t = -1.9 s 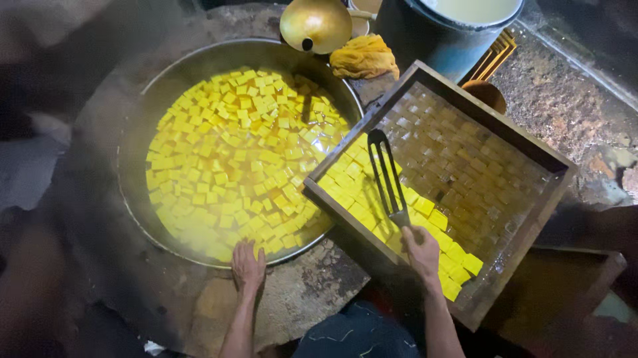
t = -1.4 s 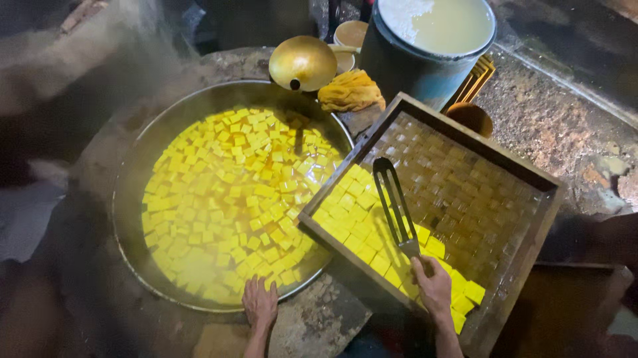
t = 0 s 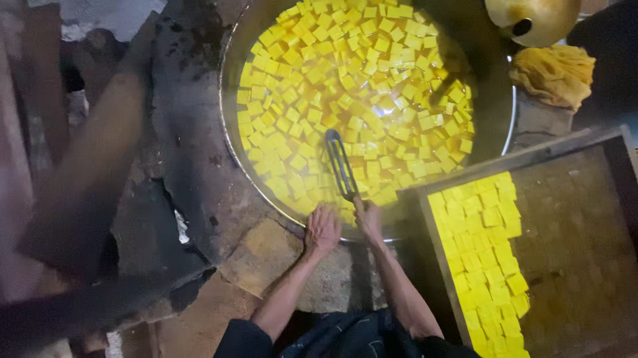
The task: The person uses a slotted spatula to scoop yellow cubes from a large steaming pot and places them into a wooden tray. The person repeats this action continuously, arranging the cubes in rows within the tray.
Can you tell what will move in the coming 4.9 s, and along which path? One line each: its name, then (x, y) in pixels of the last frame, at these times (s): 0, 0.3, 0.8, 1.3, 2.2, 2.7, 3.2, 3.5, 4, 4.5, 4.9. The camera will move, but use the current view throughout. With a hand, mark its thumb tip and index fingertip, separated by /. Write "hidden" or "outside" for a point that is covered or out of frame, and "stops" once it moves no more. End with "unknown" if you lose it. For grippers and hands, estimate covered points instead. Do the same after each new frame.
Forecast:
black slotted spatula: (343, 169) (343, 140) (336, 128) (321, 122) (528, 311) (528, 326) (526, 278) (501, 256) (509, 261) (489, 247) (361, 173)
left hand: (342, 217)/(335, 203) (348, 224)/(339, 210) (338, 232)/(338, 216) (333, 227)/(336, 215) (439, 225)/(442, 214) (516, 256)/(516, 243) (433, 229)/(434, 217) (319, 212)/(315, 202) (315, 257)/(307, 243) (331, 242)/(320, 229) (341, 213)/(335, 197)
right hand: (353, 193)/(354, 203) (353, 168)/(362, 175) (336, 141)/(345, 146) (325, 136)/(331, 146) (504, 357)/(518, 353) outside (488, 328)/(488, 316) (474, 305)/(464, 300) (483, 308)/(473, 304) (474, 299)/(463, 296) (381, 224)/(374, 225)

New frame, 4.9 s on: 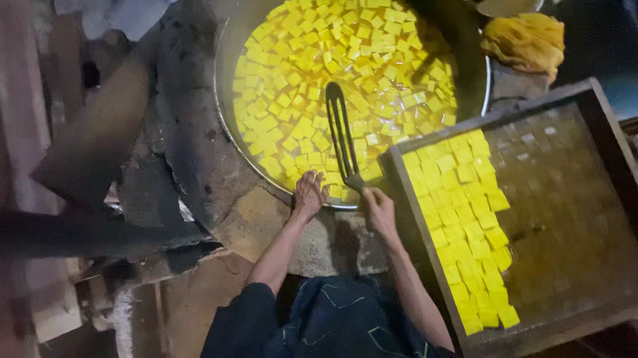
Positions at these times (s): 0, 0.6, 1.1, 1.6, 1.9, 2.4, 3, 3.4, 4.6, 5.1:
black slotted spatula: (344, 139) (335, 139) (326, 130) (324, 119) (330, 130) (323, 126) (331, 136) (329, 139) (316, 129) (317, 126)
row of yellow tofu cubes: hidden hidden (319, 100) (321, 94) (321, 101) (323, 110) (327, 123) (329, 131) (306, 113) (307, 107)
left hand: (330, 184)/(323, 169) (336, 194)/(328, 185) (337, 198)/(330, 191) (333, 202)/(329, 194) (337, 200)/(330, 193) (332, 206)/(325, 200) (327, 204)/(319, 197) (329, 201)/(322, 198) (331, 195)/(324, 188) (329, 197)/(323, 192)
right hand: (365, 187)/(359, 191) (342, 155)/(354, 163) (332, 149)/(335, 161) (326, 132)/(331, 143) (335, 147)/(342, 156) (328, 143)/(332, 145) (341, 165)/(344, 170) (345, 166)/(344, 176) (322, 142)/(331, 150) (325, 139)/(333, 145)

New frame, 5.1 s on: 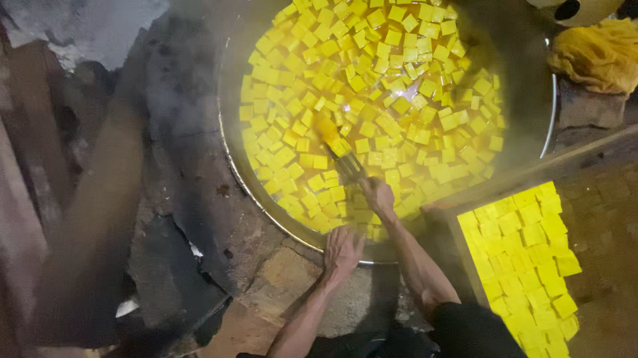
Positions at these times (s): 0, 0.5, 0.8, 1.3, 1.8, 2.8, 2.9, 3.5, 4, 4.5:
black slotted spatula: (344, 157) (396, 170) (559, 299) (597, 339) (621, 336) (364, 174) (357, 167) (353, 176) (346, 136) (452, 180)
row of yellow tofu cubes: (332, 136) (399, 157) (580, 291) (598, 343) stops
row of yellow tofu cubes: hidden hidden hidden hidden hidden hidden hidden (349, 161) (341, 114) (448, 145)
left hand: (363, 239)/(354, 231) (352, 239)/(341, 232) (368, 243)/(365, 234) (542, 287)/(552, 277) (527, 295)/(543, 276) (360, 253)/(346, 240) (359, 253)/(346, 240) (358, 253)/(344, 241) (353, 250)/(340, 237) (348, 240)/(339, 230)
right hand: (356, 174)/(363, 177) (425, 237)/(426, 228) outside/(575, 357) outside outside (372, 194)/(384, 194) (365, 186)/(377, 185) (366, 203)/(371, 211) (354, 172)/(361, 169) (468, 242)/(466, 234)

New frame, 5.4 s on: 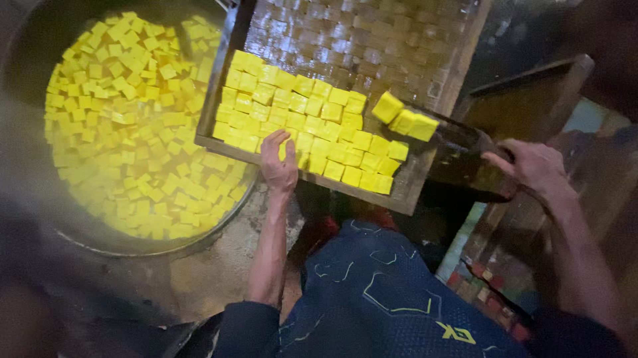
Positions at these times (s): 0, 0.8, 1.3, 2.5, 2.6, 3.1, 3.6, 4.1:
black slotted spatula: (442, 129) (469, 113) (458, 117) (433, 97) (433, 102) (448, 118) (424, 88) (368, 77)
row of yellow tofu cubes: (406, 118) (393, 120) (400, 118) (389, 128) (389, 128) (392, 129) (386, 124) (386, 124)
left hand: (291, 143)/(287, 135) (381, 109)/(383, 99) (407, 133)/(416, 104) (372, 148)/(372, 143) (379, 150)/(378, 143) (409, 130)/(410, 116) (281, 153)/(276, 149) (297, 252)/(299, 254)
right hand: (485, 160)/(500, 150) (499, 161)/(506, 157) (484, 168)/(488, 170) (460, 153)/(460, 152) (457, 158)/(455, 158) (463, 171)/(460, 172) (451, 142)/(451, 140) (419, 101)/(419, 96)

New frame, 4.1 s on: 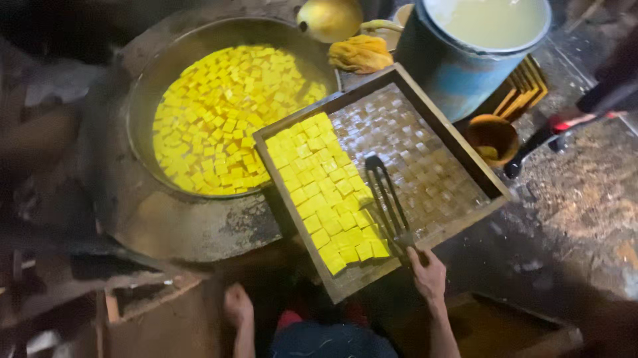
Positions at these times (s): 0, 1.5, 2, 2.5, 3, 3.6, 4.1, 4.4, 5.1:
black slotted spatula: (389, 206) (390, 207) (383, 206) (280, 171) (232, 165) (226, 158) (225, 145) (227, 152) (225, 155)
left hand: (237, 281)/(237, 286) (260, 295)/(256, 294) (231, 260)/(225, 257) (197, 204)/(192, 197) (216, 196)/(212, 194) (222, 205)/(218, 204) (221, 210)/(219, 204) (223, 209)/(220, 209) (217, 205)/(214, 203)
right hand: (410, 250)/(415, 249) (413, 252)/(414, 252) (401, 258)/(405, 257) (297, 218)/(300, 223) (237, 178)/(250, 185) (227, 169)/(236, 179) (222, 152)/(234, 160) (227, 162)/(238, 170) (227, 171)/(234, 181)

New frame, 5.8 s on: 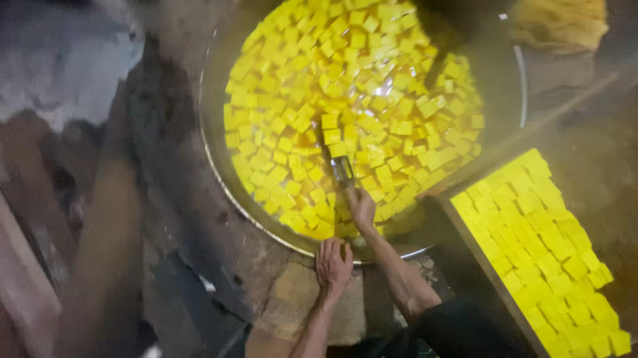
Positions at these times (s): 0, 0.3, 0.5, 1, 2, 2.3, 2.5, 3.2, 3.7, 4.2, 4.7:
black slotted spatula: (338, 156) (355, 138) (422, 168) (620, 331) outside outside (565, 226) (352, 170) (338, 140) (355, 161) (337, 131)
row of yellow tofu cubes: (333, 136) (346, 111) (416, 141) (602, 298) (612, 297) (615, 296) hidden hidden hidden hidden hidden
row of yellow tofu cubes: hidden hidden hidden hidden hidden hidden hidden hidden hidden (349, 147) (329, 116)
left hand: (346, 244)/(340, 242) (337, 240)/(330, 236) (327, 239)/(319, 234) (418, 244)/(416, 236) (606, 316)/(615, 299) (596, 333)/(607, 312) (469, 253)/(467, 239) (358, 229)/(341, 217) (359, 231)/(344, 225) stops
right hand: (345, 183)/(350, 188) (370, 189)/(374, 183) (448, 228)/(451, 220) outside outside outside (562, 294)/(557, 289) (366, 191)/(376, 195) (346, 156)/(356, 158) (367, 179)/(374, 187) (355, 159)/(358, 164)

